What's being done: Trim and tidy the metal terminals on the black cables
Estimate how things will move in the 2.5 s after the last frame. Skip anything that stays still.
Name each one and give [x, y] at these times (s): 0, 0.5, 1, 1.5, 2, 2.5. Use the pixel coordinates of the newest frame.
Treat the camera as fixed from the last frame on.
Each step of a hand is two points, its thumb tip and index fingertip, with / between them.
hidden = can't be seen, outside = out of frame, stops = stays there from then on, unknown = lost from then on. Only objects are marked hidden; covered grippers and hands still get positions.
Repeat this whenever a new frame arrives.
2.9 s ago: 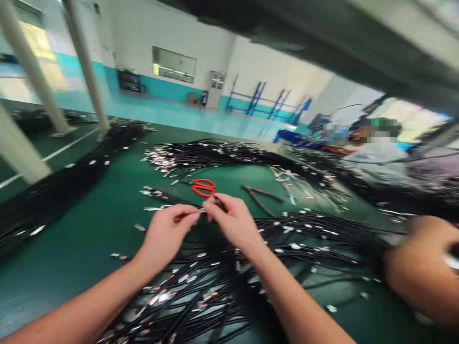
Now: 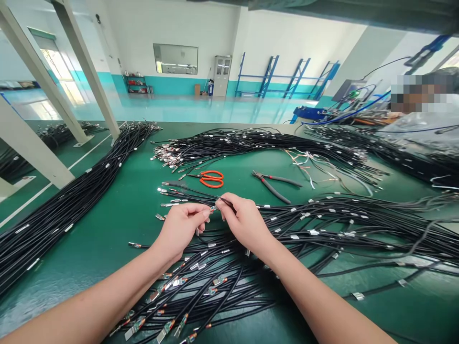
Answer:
black cable with metal terminal: [227, 204] [198, 229] hidden hidden hidden hidden
black cable with metal terminal: hidden hidden [203, 200] [218, 201] [219, 201] [243, 200]
left hand: [211, 211]/[213, 216] [185, 206]/[184, 187] [190, 250]/[195, 254] [192, 235]/[197, 241] [190, 176]/[194, 179] [227, 211]/[232, 213]
right hand: [218, 200]/[219, 212] [209, 231]/[202, 231] [219, 214]/[212, 213] [225, 198]/[222, 203] [224, 202]/[223, 205] [227, 197]/[227, 209]

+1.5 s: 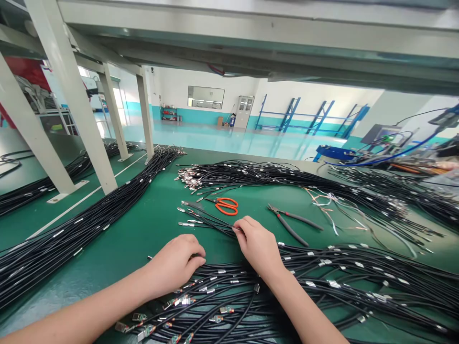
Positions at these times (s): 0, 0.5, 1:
black cable with metal terminal: [231, 228] [233, 228] [255, 231]
left hand: [206, 255]/[209, 263] [211, 201]/[214, 205] [239, 238]/[244, 242]

